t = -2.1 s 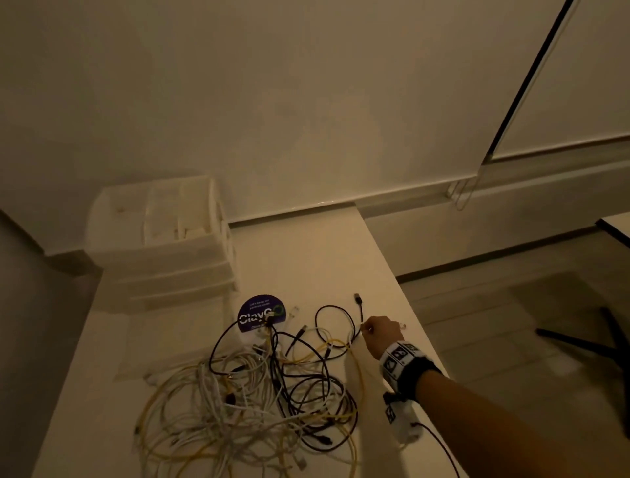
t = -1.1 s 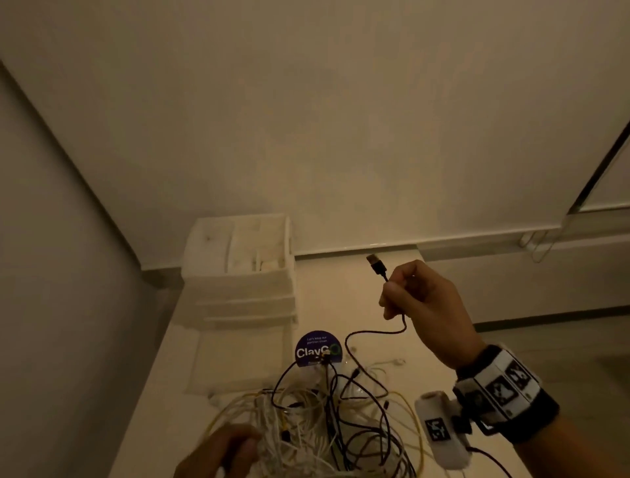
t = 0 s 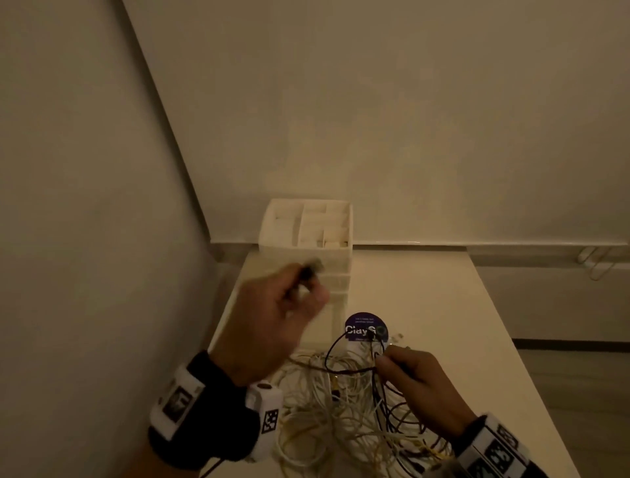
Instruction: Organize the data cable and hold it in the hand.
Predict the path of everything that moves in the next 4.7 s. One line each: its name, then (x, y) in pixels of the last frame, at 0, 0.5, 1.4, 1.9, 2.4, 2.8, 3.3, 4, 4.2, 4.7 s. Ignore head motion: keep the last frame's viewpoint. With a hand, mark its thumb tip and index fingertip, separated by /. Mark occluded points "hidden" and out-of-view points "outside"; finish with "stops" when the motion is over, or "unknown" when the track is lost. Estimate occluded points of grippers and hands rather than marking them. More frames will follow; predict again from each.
black USB cable: (330, 371) (372, 387) hidden hidden hidden outside (308, 459) (387, 297) (353, 277) (360, 274)
white cable with small plug: hidden hidden hidden hidden hidden (362, 440) (389, 369) (371, 304) (370, 333) (360, 333)
tangled pile of cables: (345, 414) (345, 414) (345, 414) (345, 414) (345, 414) (345, 414) (375, 414) stops
left hand: (325, 289)/(326, 291) (404, 321)/(386, 340) unknown
right hand: (375, 356)/(384, 385) (397, 305)/(401, 333) unknown

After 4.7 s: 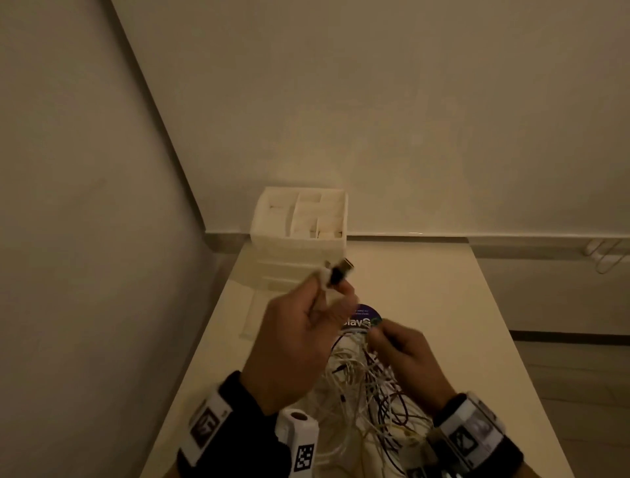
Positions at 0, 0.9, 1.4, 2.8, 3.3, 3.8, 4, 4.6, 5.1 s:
black USB cable: (339, 273) (257, 237) (359, 282) (316, 284) (289, 358) (250, 467) outside outside outside
white cable with small plug: (342, 333) (316, 272) (261, 300) (349, 308) (317, 365) (268, 453) outside outside outside
left hand: (354, 295)/(355, 299) (278, 250)/(272, 232) (351, 289)/(347, 304) (322, 295)/(307, 315) unknown
right hand: (369, 330)/(373, 355) (365, 351)/(368, 375) (372, 303)/(364, 328) (362, 335)/(351, 354) unknown

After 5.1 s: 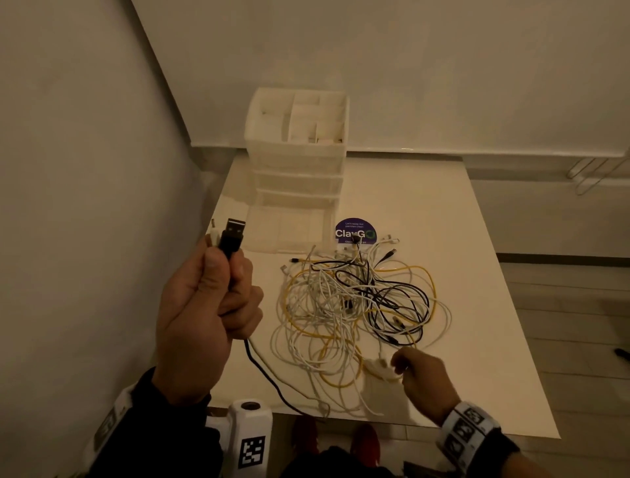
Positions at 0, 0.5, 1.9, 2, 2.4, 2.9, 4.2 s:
black USB cable: (266, 376) (264, 358) (354, 106) (318, 66) (329, 105) (377, 135) (383, 157)
white cable with small plug: (276, 376) (269, 358) (340, 91) (306, 52) hidden hidden hidden
white USB cable: (381, 357) (376, 331) (352, 171) (336, 171) (342, 194) (380, 171) (411, 192)
tangled pile of cables: (349, 310) (349, 310) (349, 310) (349, 310) (349, 310) (367, 278) (377, 259)
left hand: (220, 250)/(238, 281) (239, 245)/(253, 279) (336, 106)/(358, 137) (299, 73)/(327, 99) (337, 117)/(345, 116) (375, 138)/(379, 140) (386, 159)/(386, 163)
right hand: (416, 376)/(391, 367) (380, 341)/(371, 334) (361, 198)/(373, 188) (358, 221)/(356, 229) (385, 207)/(385, 226) (384, 182)/(379, 208) (402, 144)/(390, 155)

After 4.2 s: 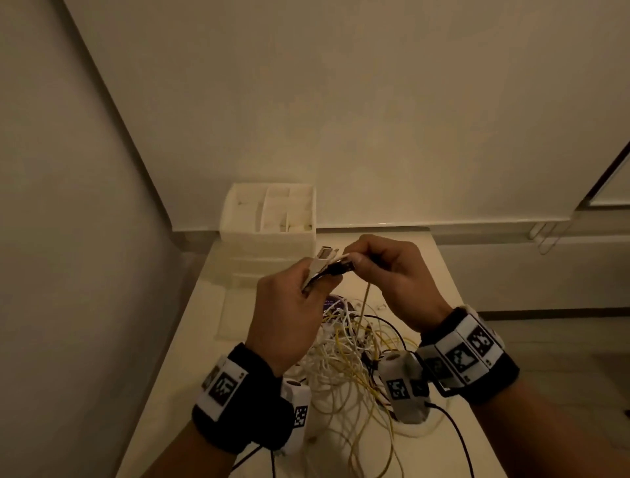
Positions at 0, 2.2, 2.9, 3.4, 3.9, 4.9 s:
black USB cable: (335, 269) hidden outside (280, 274) (332, 250) (354, 289)
white USB cable: (365, 298) hidden outside (259, 280) (306, 248) (339, 272)
white USB cable: hidden hidden (303, 398) (349, 297) (319, 258) (341, 320)
tangled pile of cables: (345, 360) (323, 395) (323, 395) (332, 382) (343, 384) (366, 364)

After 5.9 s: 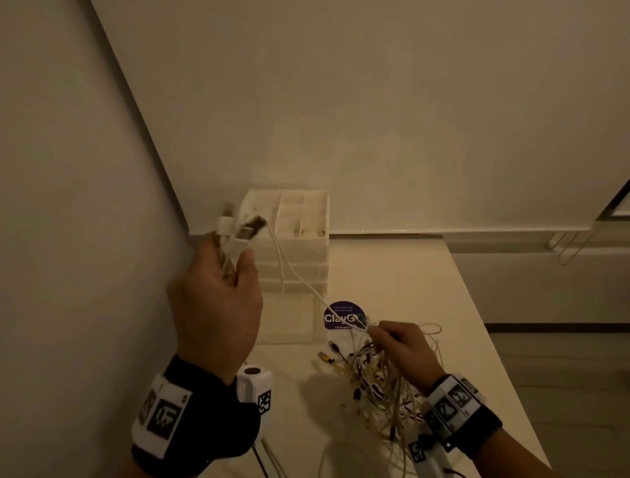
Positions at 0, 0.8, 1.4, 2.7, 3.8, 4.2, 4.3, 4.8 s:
black USB cable: (252, 228) (360, 262) (303, 244) (362, 272) (342, 258) (340, 267) (342, 266) (372, 274)
white USB cable: (225, 223) (344, 254) (286, 237) (349, 266) (329, 255) (327, 263) (328, 262) (357, 267)
white USB cable: (307, 286) (366, 296) (336, 298) (297, 257) (286, 251) (291, 265) (290, 265) (314, 266)
tangled pile of cables: (384, 389) (394, 384) (395, 386) (382, 366) (391, 387) (390, 392) (387, 393) (390, 399)
left hand: (250, 247)/(245, 237) (351, 274)/(358, 298) (302, 258)/(304, 247) (350, 278)/(348, 288) (340, 269)/(340, 273) (337, 278)/(338, 287) (339, 277)/(339, 290) (368, 284)/(366, 292)
right hand: (369, 326)/(382, 353) (371, 325)/(370, 342) (375, 337)/(373, 350) (374, 340)/(371, 324) (382, 382)/(386, 356) (383, 388)/(382, 370) (387, 406)/(377, 366) (372, 374)/(372, 361)

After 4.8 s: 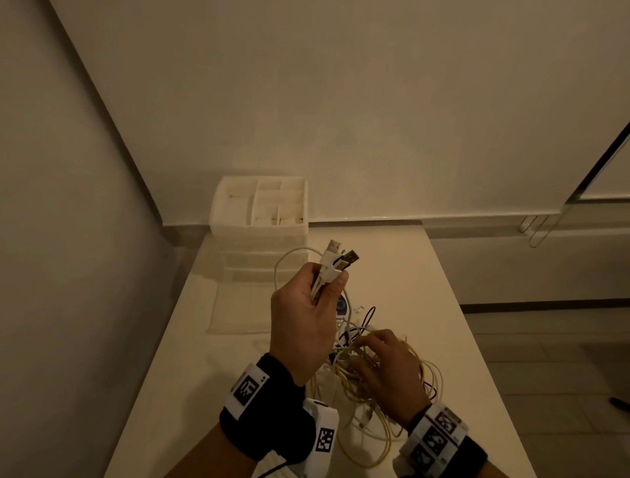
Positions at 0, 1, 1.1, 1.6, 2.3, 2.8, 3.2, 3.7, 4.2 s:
black USB cable: (345, 260) (354, 272) (358, 274) (339, 262) (337, 268) (341, 268) (309, 300) (339, 357) (337, 351)
white USB cable: (331, 253) (338, 265) (341, 267) (322, 258) (322, 262) (327, 262) (298, 297) (333, 350) (329, 349)
white USB cable: (286, 253) (295, 262) (298, 264) (287, 258) (297, 258) (305, 254) (260, 237) (326, 288) (350, 345)
left hand: (342, 270)/(341, 279) (352, 281)/(353, 288) (354, 286)/(357, 287) (336, 278)/(340, 284) (334, 280)/(340, 274) (340, 278)/(345, 276) (324, 319)/(298, 310) (358, 371)/(348, 383) (341, 367)/(335, 366)
right hand: (350, 359)/(350, 347) (357, 359)/(356, 352) (359, 353)/(355, 346) (365, 354)/(372, 368) (347, 390)/(336, 368) (330, 390)/(324, 392) (352, 354)/(352, 366) (353, 361)/(352, 368) (353, 360)/(352, 367)

